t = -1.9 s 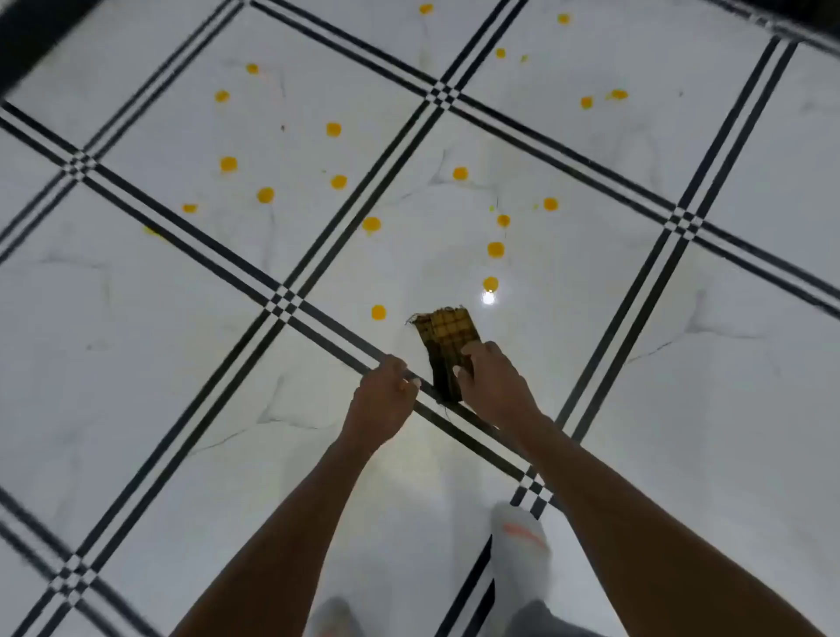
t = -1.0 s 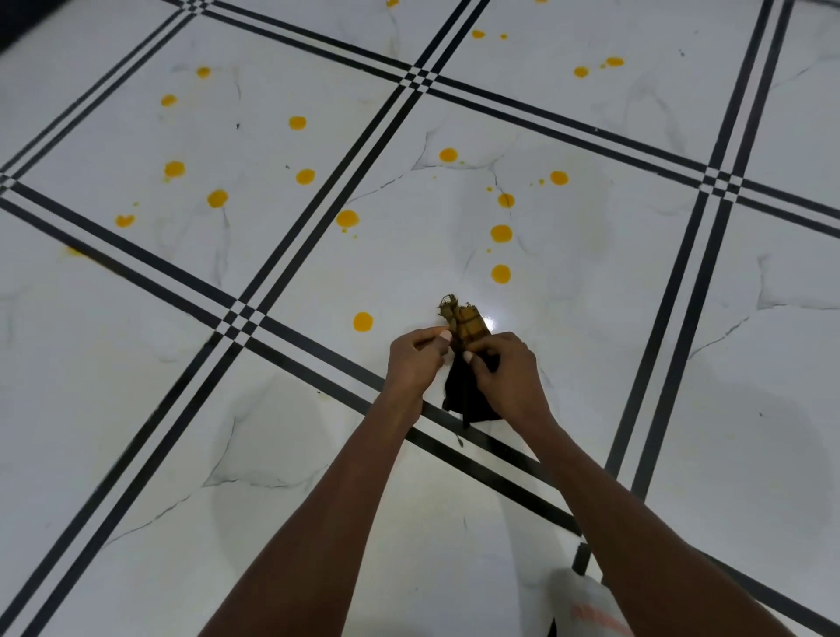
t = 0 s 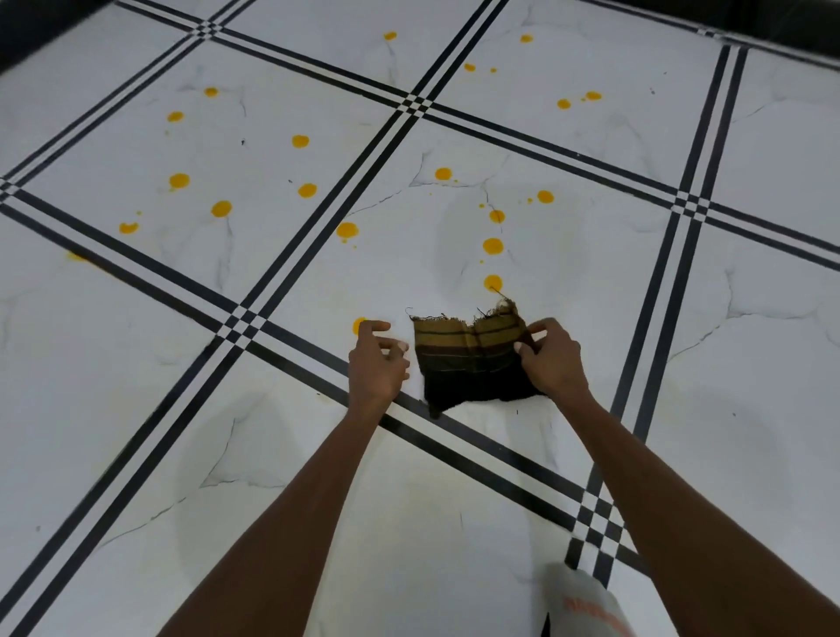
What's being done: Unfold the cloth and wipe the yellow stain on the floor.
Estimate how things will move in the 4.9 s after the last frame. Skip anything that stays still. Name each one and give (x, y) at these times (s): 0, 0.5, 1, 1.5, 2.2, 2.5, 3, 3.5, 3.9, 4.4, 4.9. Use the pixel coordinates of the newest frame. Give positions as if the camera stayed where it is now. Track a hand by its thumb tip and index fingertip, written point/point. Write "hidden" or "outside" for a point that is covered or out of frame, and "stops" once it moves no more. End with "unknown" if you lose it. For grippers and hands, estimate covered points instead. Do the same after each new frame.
yellow and black plaid cloth: (472, 360) (467, 362) (473, 352) (490, 329) (441, 347) (440, 343) (385, 342) (389, 358) (341, 350) (355, 355) (389, 344)
left hand: (399, 343)/(386, 326) (476, 334)/(477, 341) (420, 329)/(427, 337) (446, 298)/(443, 277) (330, 345)/(346, 330) (295, 339)/(280, 315) (292, 341)/(279, 314) (290, 340)/(278, 313) (271, 338)/(264, 313) (280, 342)/(274, 316) (293, 336)/(277, 316)
right hand: (518, 345)/(526, 335) (498, 347)/(482, 339) (524, 321)/(515, 324) (473, 291)/(465, 277) (440, 339)/(447, 326) (416, 336)/(423, 299) (370, 360)/(352, 329) (375, 374)/(353, 344) (317, 363)/(301, 334) (332, 375)/(313, 347) (373, 361)/(352, 333)

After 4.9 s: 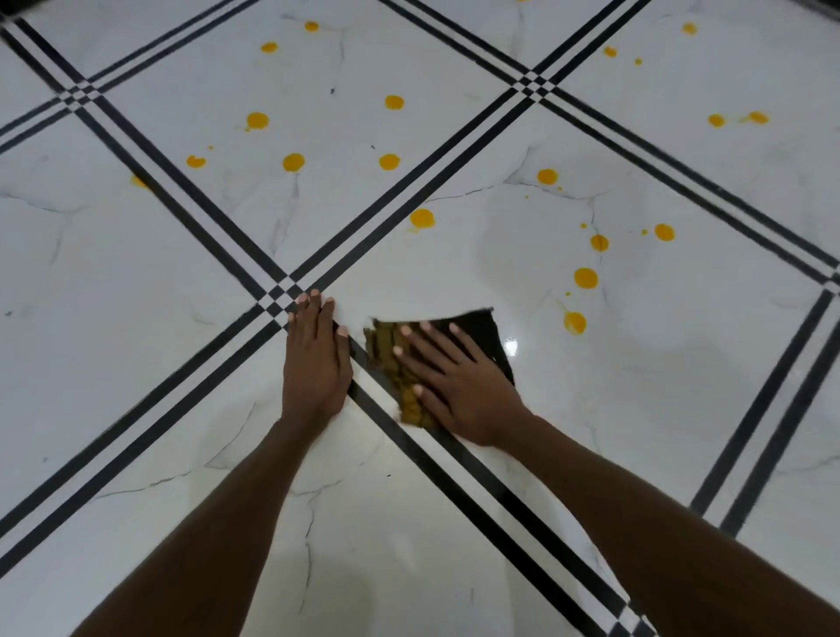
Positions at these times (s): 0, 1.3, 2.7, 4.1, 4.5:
yellow and black plaid cloth: (441, 365) (575, 253) (494, 253) (599, 194) (586, 206)
left hand: (337, 328)/(326, 299) (419, 306)/(406, 269) (380, 271)/(364, 236) (489, 247)/(488, 209) (487, 247)/(485, 208)
right hand: (418, 381)/(402, 341) (553, 250)/(560, 223) (478, 260)/(464, 229) (575, 184)/(576, 167) (562, 208)/(559, 180)

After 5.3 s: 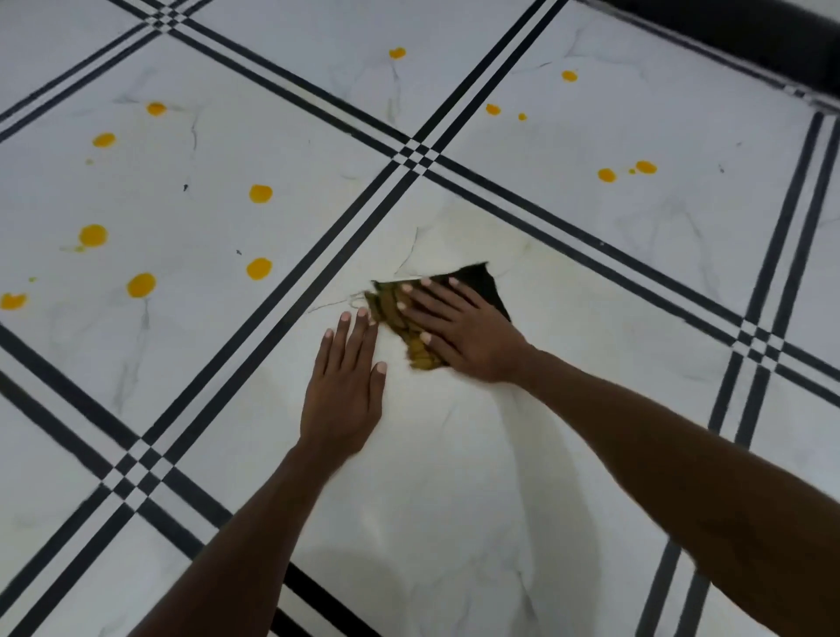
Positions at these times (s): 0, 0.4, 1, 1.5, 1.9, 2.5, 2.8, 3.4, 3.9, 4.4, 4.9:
yellow and black plaid cloth: (441, 314) (459, 266) (458, 290) (508, 341) (512, 349) (568, 235) (549, 324) (557, 252) (612, 271) (595, 321) (596, 241)
left hand: (376, 363)/(368, 320) (378, 363)/(371, 317) (376, 362)/(368, 317) (433, 334)/(423, 310) (501, 324)/(468, 257) (512, 270)/(523, 215) (472, 339)/(503, 304) (433, 293)/(413, 255) (422, 293)/(397, 258) (496, 253)/(483, 217) (529, 193)/(519, 176)
right hand: (429, 331)/(407, 300) (434, 273)/(428, 244) (440, 303)/(428, 275) (497, 314)/(496, 289) (538, 330)/(542, 312) (609, 280)/(603, 263) (548, 325)/(569, 349) (534, 235)/(547, 212) (600, 254)/(608, 232) (589, 302)/(582, 272) (588, 222)/(593, 199)

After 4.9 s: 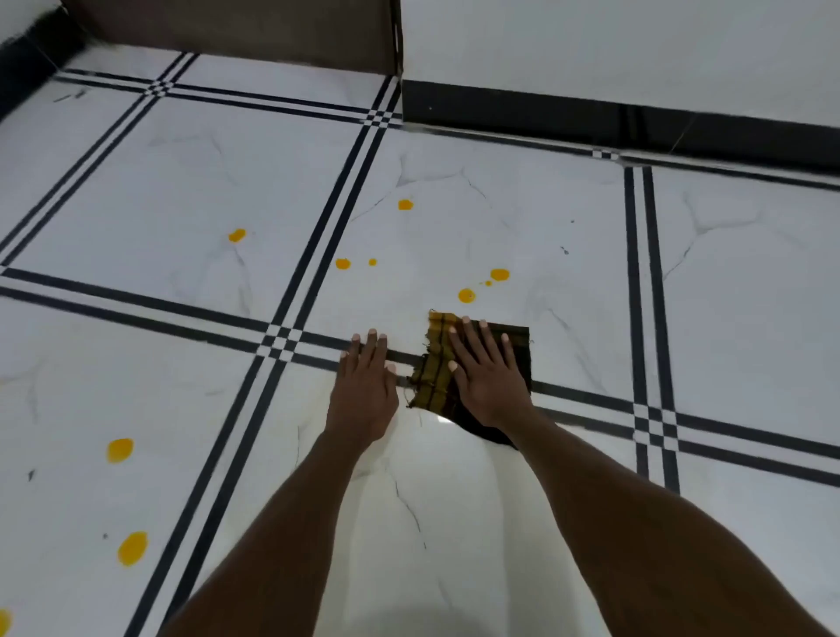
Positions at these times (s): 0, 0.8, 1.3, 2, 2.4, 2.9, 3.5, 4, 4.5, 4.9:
yellow and black plaid cloth: (472, 374) (484, 306) (460, 304) (405, 247) (389, 274) (407, 268) (441, 231) (414, 226) (421, 223) (399, 233)
left hand: (387, 365)/(380, 336) (388, 348)/(382, 314) (384, 347)/(380, 315) (316, 330)/(299, 302) (316, 330)/(299, 301) (315, 331)/(298, 302) (373, 270)/(366, 243) stops
right hand: (456, 363)/(457, 330) (472, 304)/(457, 279) (445, 304)/(431, 278) (383, 240)/(386, 221) (376, 279)/(360, 258) (392, 271)/(380, 249) (428, 224)/(428, 208) (406, 227)/(391, 210) (409, 226)/(397, 208) (385, 239)/(376, 227)

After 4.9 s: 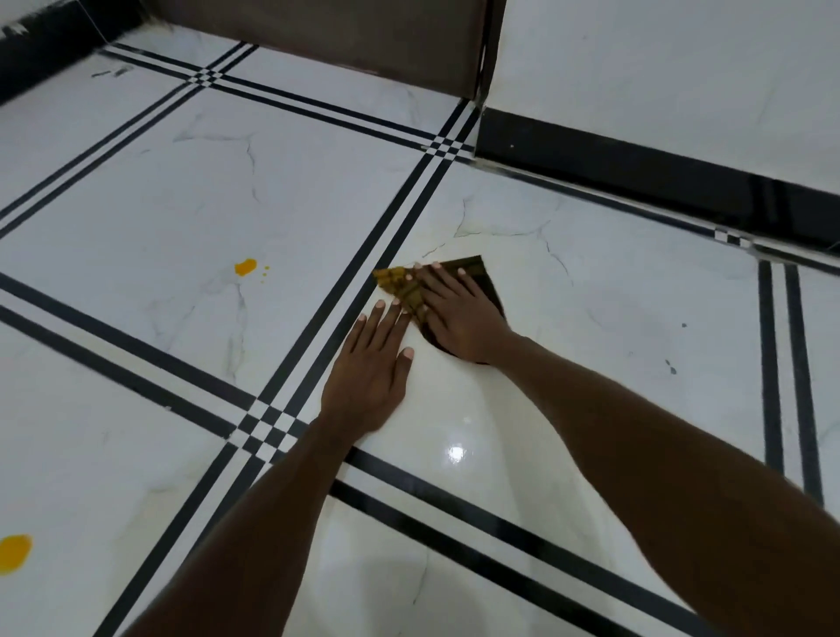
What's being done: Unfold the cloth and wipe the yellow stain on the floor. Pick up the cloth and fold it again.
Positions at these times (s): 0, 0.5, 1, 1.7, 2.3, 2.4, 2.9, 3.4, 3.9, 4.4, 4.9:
yellow and black plaid cloth: (446, 302) (436, 311) (454, 318) (436, 347) (409, 351) (418, 340) (422, 371) (405, 318) (418, 331) (416, 355) (429, 342)
left hand: (406, 349)/(402, 310) (404, 374)/(392, 334) (425, 341)/(400, 333) (445, 289)/(448, 294) (441, 262)/(423, 263) (441, 257)/(425, 259) (441, 242)/(431, 243) (372, 149)/(372, 144) (339, 306)/(391, 348) (343, 287)/(341, 295) (388, 332)/(376, 280)
right hand: (427, 309)/(418, 287) (411, 308)/(410, 277) (441, 357)/(447, 332) (453, 323)/(452, 323) (448, 313)/(455, 287) (453, 302)/(448, 283) (431, 358)/(468, 259) (430, 306)/(410, 296) (447, 276)/(417, 265) (453, 334)/(464, 301) (467, 329)/(490, 290)

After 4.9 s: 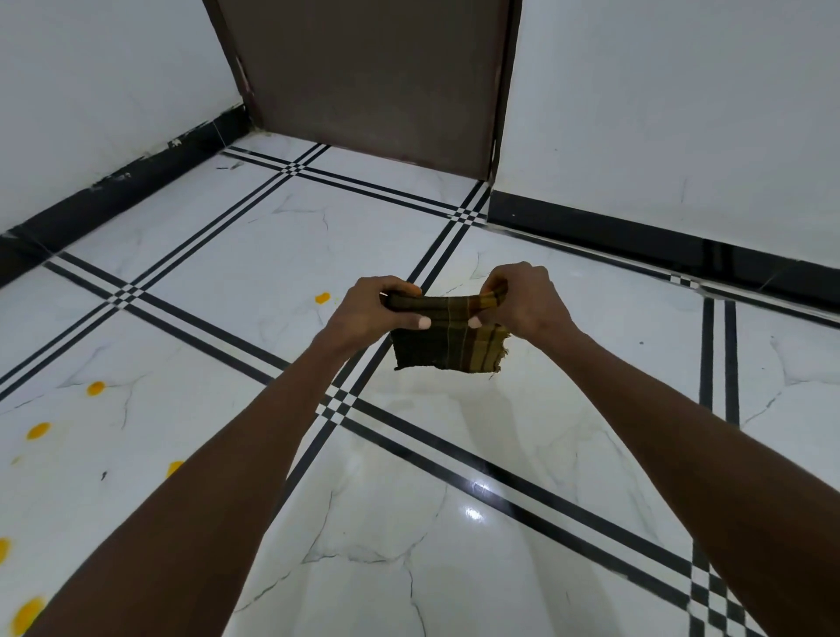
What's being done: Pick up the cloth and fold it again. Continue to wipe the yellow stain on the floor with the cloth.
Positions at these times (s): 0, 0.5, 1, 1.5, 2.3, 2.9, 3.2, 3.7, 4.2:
yellow and black plaid cloth: (449, 331) (448, 293) (387, 266) outside hidden outside outside outside outside
left hand: (426, 322)/(419, 296) (407, 273)/(395, 279) (322, 194)/(326, 226) outside unknown
right hand: (471, 324)/(485, 303) (473, 278)/(487, 288) (424, 207)/(410, 226) outside/(32, 64) unknown

